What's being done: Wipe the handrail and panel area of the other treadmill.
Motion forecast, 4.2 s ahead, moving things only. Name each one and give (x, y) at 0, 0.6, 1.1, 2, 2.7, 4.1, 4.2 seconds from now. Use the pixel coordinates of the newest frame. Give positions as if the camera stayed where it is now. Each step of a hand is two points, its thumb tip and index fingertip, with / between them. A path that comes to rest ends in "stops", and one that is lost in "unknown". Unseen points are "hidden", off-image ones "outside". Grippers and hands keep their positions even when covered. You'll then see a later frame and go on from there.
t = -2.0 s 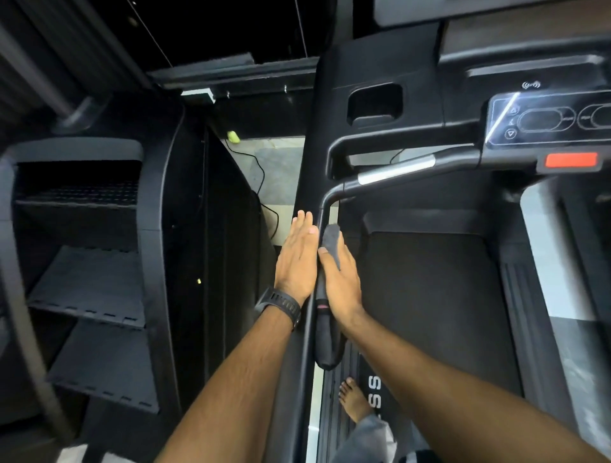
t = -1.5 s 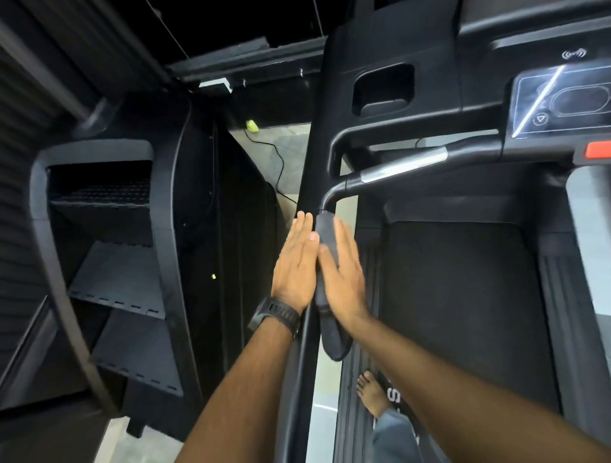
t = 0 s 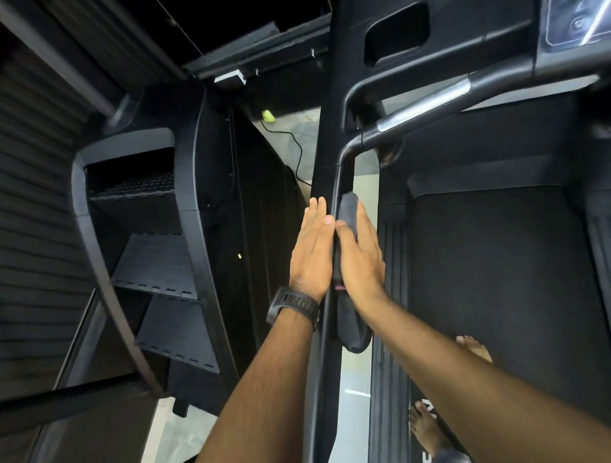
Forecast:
grey cleaning cloth: (344, 270) (345, 287) (347, 293) (346, 314) (340, 345) (343, 382) (335, 394)
left hand: (330, 220)/(324, 198) (328, 236)/(323, 211) (329, 244)/(324, 219) (329, 265)/(323, 235) (326, 283)/(322, 249) (322, 321)/(320, 281) (324, 328)/(320, 286)
right hand: (345, 219)/(358, 195) (343, 235)/(353, 213) (348, 240)/(353, 222) (344, 264)/(353, 240) (340, 293)/(355, 262) (343, 326)/(352, 296) (337, 343)/(350, 305)

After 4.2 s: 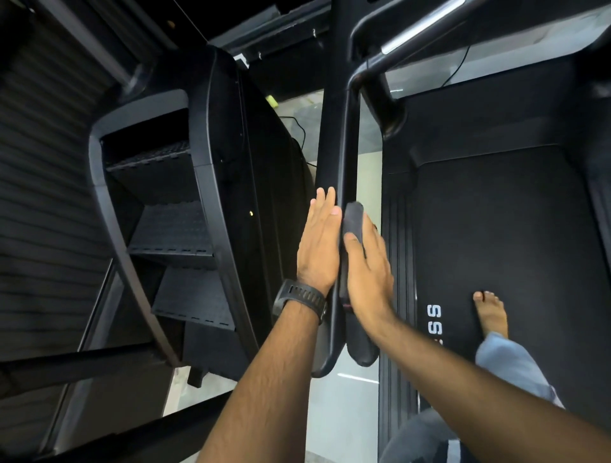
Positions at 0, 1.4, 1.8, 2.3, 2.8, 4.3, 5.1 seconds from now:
grey cleaning cloth: (349, 282) (353, 309) (345, 349) (347, 351) (341, 349) (401, 305) outside
left hand: (339, 210)/(333, 189) (338, 251)/(331, 225) (338, 267)/(331, 237) (337, 289)/(332, 255) (335, 298)/(331, 263) (389, 275)/(373, 244) outside
right hand: (350, 233)/(361, 206) (355, 265)/(366, 242) (350, 291)/(363, 263) (356, 299)/(367, 273) (351, 310)/(364, 278) (419, 268)/(406, 265) unknown

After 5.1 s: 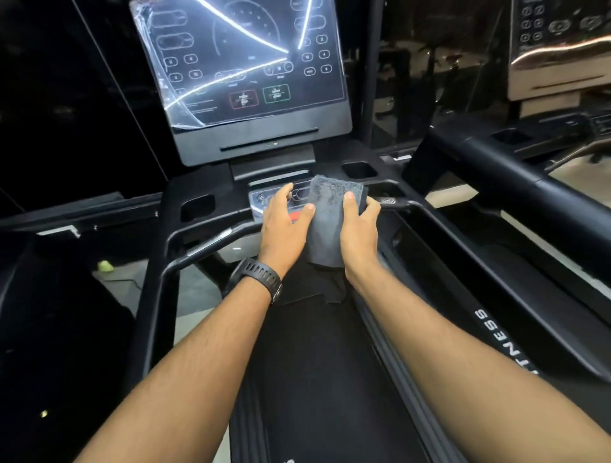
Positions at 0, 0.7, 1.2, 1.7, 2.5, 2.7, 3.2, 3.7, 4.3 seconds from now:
grey cleaning cloth: (329, 221) (341, 188) (339, 199) (352, 204) (349, 206) (352, 207) (361, 209) (363, 208) (377, 210)
left hand: (311, 204)/(292, 184) (330, 181)/(321, 163) (326, 183)/(324, 172) (326, 188)/(323, 173) (329, 191)/(322, 172) stops
right hand: (349, 193)/(358, 195) (352, 168)/(364, 171) (336, 186)/(337, 186) (338, 188)/(339, 197) (343, 190)/(345, 196) (346, 190)/(348, 196) (350, 187)/(352, 197) (353, 189)/(356, 199) (365, 188)/(368, 199)

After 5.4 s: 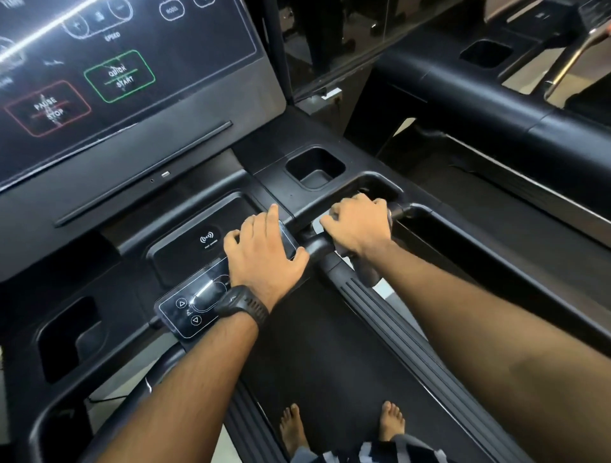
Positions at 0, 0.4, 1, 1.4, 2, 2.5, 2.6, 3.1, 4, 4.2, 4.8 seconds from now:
grey cleaning cloth: (355, 242) (333, 255) (327, 259) (350, 252) (365, 240) (355, 220) (349, 225) (335, 245) (348, 239) (349, 239) (341, 248)
left hand: (301, 246)/(270, 208) (300, 248)/(270, 207) (293, 248)/(271, 205) (301, 244)/(278, 200) (300, 246)/(275, 203) (299, 247)/(277, 204) (296, 247)/(277, 203) (287, 247)/(280, 200) (303, 246)/(285, 196) stops
right hand: (329, 219)/(335, 231) (312, 224)/(318, 231) (305, 228)/(312, 238) (326, 215)/(331, 228) (350, 206)/(355, 216) (340, 216)/(376, 203) (337, 218)/(379, 211) (337, 229)/(377, 242) (366, 214)/(398, 234) (373, 210)/(402, 232) (363, 217)/(394, 233)

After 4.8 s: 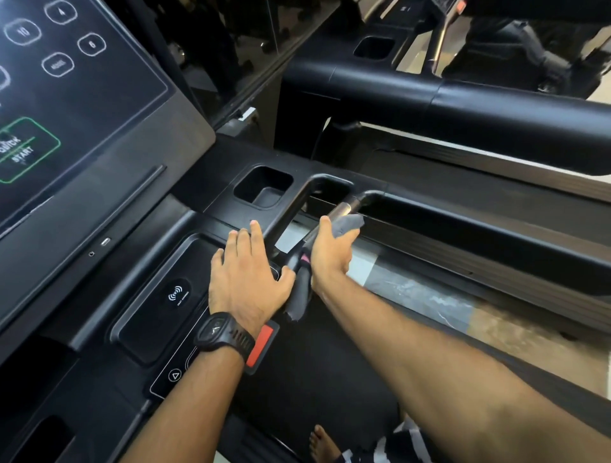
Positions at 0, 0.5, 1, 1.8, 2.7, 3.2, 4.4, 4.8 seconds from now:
grey cleaning cloth: (317, 253) (305, 245) (283, 223) (250, 209) (232, 204) (233, 213) (241, 215) (262, 204)
left hand: (286, 265)/(250, 224) (267, 272)/(247, 226) (247, 252)/(223, 232) (218, 250)/(185, 226) (213, 248)/(183, 222) (212, 249)/(184, 221) (214, 247)/(188, 221) (222, 244)/(190, 218)
right hand: (328, 217)/(359, 223) (284, 244)/(291, 225) (267, 235)/(260, 211) (220, 228)/(212, 199) (213, 222)/(199, 198) (218, 226)/(203, 202) (228, 229)/(215, 199) (249, 208)/(256, 179)

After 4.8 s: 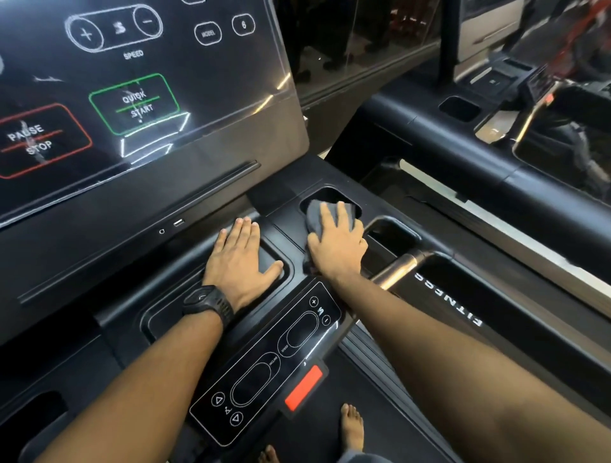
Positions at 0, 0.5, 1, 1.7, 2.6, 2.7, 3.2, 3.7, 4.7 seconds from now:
grey cleaning cloth: (328, 229) (345, 228) (359, 225) (364, 222) (357, 224) (348, 234) (348, 236) (347, 242) (361, 239)
left hand: (279, 258)/(253, 219) (293, 246)/(268, 210) (294, 248)/(272, 212) (296, 248)/(276, 213) (305, 243)/(282, 209) stops
right hand: (315, 230)/(330, 202) (335, 224)/(360, 201) (349, 215)/(373, 197) (358, 204)/(375, 187) (349, 221)/(382, 212) (344, 229)/(378, 222) (345, 232)/(382, 234) (344, 233)/(379, 239) (383, 225)/(407, 239)

